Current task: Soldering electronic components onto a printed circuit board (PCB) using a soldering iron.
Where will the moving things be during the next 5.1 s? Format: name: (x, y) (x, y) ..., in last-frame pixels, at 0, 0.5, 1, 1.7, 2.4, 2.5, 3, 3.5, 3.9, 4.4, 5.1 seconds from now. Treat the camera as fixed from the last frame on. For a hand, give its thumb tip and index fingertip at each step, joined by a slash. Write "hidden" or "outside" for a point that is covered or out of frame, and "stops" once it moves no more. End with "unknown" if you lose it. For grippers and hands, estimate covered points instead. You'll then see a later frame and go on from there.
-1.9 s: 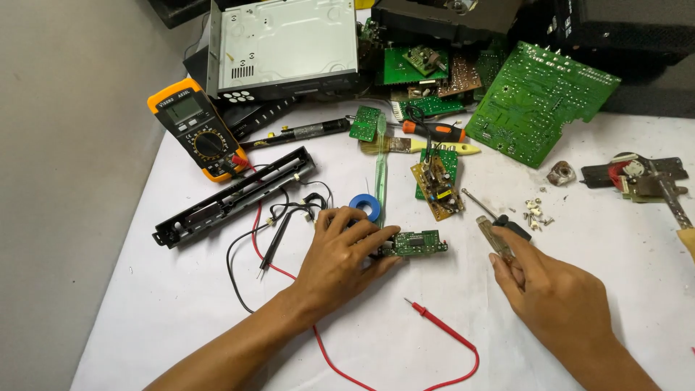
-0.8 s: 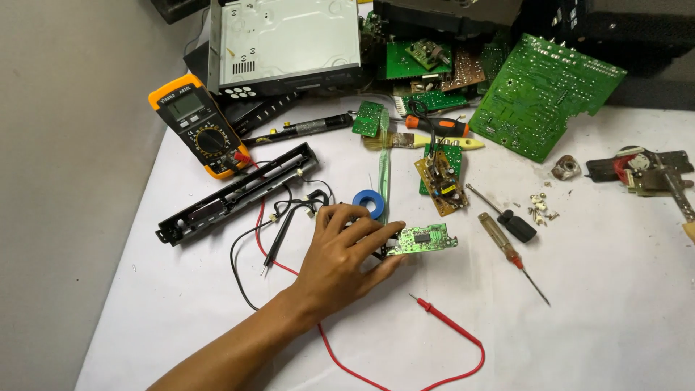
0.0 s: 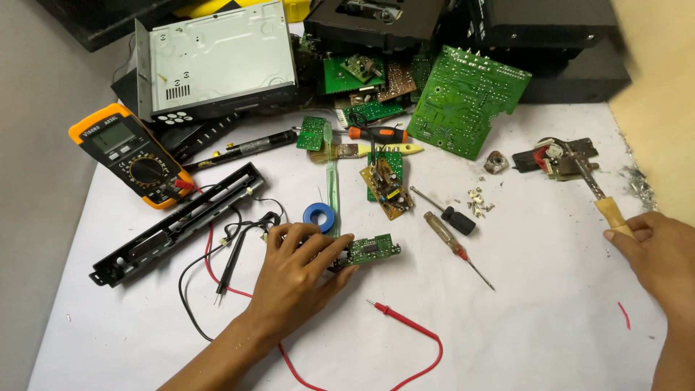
wooden-handled soldering iron: (605, 203) (640, 205) outside outside (529, 243) (480, 261) (449, 220) (415, 244) (443, 241) (455, 236) (441, 233)
screwdriver with clear handle and red collar: (458, 249) (458, 249) (458, 249) (458, 249) (458, 249) (458, 249) (458, 249) (466, 232) (472, 220) stops
black-handled screwdriver: (445, 212) (445, 212) (445, 212) (445, 212) (445, 212) (445, 212) (445, 212) (445, 212) (452, 199) stops
left hand: (357, 263)/(350, 238) (392, 284)/(409, 269) (560, 340)/(569, 348) (578, 365)/(610, 390) (363, 273)/(356, 242) (357, 264)/(352, 241) (361, 268)/(353, 240) (360, 268)/(349, 241) (360, 262)/(347, 236) (364, 262)/(353, 236) (364, 262)/(355, 237)
right hand: (608, 232)/(627, 229) (609, 229)/(630, 210) (557, 287)/(537, 269) (567, 250)/(519, 254) (573, 184)/(560, 192) (533, 213)/(527, 219) (494, 257)/(492, 234) (463, 270)/(449, 265) (511, 275)/(502, 252) (541, 239)/(535, 236) (516, 248)/(522, 253)

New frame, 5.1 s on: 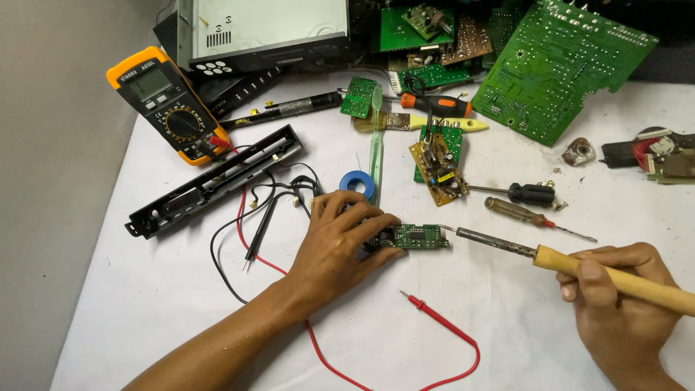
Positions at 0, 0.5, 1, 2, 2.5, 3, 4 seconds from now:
wooden-handled soldering iron: (545, 257) (546, 246) (547, 253) (544, 251) (542, 252) (543, 252) (563, 246)
right hand: (589, 259)/(595, 266) (586, 245)/(592, 254) (592, 247)/(597, 259) (589, 244)/(596, 257) (586, 246)/(593, 259) (587, 246)/(592, 257) (617, 241)/(619, 254)

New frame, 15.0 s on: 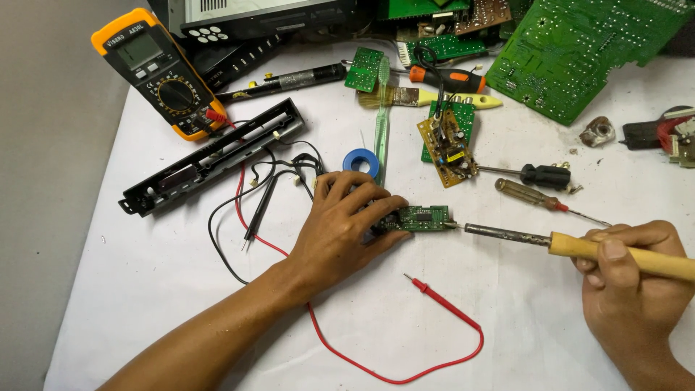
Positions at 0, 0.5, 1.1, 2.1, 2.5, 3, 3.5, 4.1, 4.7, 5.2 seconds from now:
wooden-handled soldering iron: (558, 243) (555, 245) (553, 246) (548, 248) (547, 249) (545, 254) (557, 246) (547, 246) stops
right hand: (610, 237)/(615, 247) (606, 240)/(610, 245) (602, 240)/(608, 248) (596, 247)/(606, 251) (597, 247)/(605, 251) (593, 254)/(604, 258) (613, 246)/(617, 250) (594, 249)/(603, 247) stops

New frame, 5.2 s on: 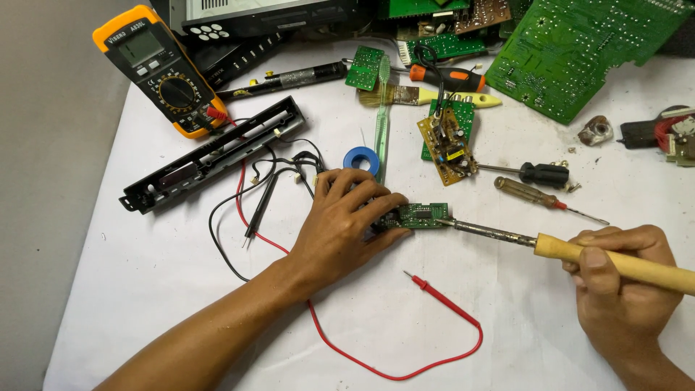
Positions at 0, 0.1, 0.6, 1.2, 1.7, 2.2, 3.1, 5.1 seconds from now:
wooden-handled soldering iron: (543, 244) (551, 242) (560, 236) (626, 200) (672, 204) (670, 200) (646, 212) hidden
left hand: (411, 227)/(404, 201) (411, 227)/(404, 201) (410, 229)/(404, 200) (403, 231)/(398, 194) (395, 228)/(392, 196) (358, 208)/(366, 199) (328, 201)/(331, 207) (292, 168)/(305, 159)
right hand: (592, 243)/(600, 247) (602, 243)/(607, 246) (617, 237)/(620, 240) (690, 230)/(662, 206) (682, 238)/(694, 253) (688, 225)/(694, 241) outside/(690, 221) unknown

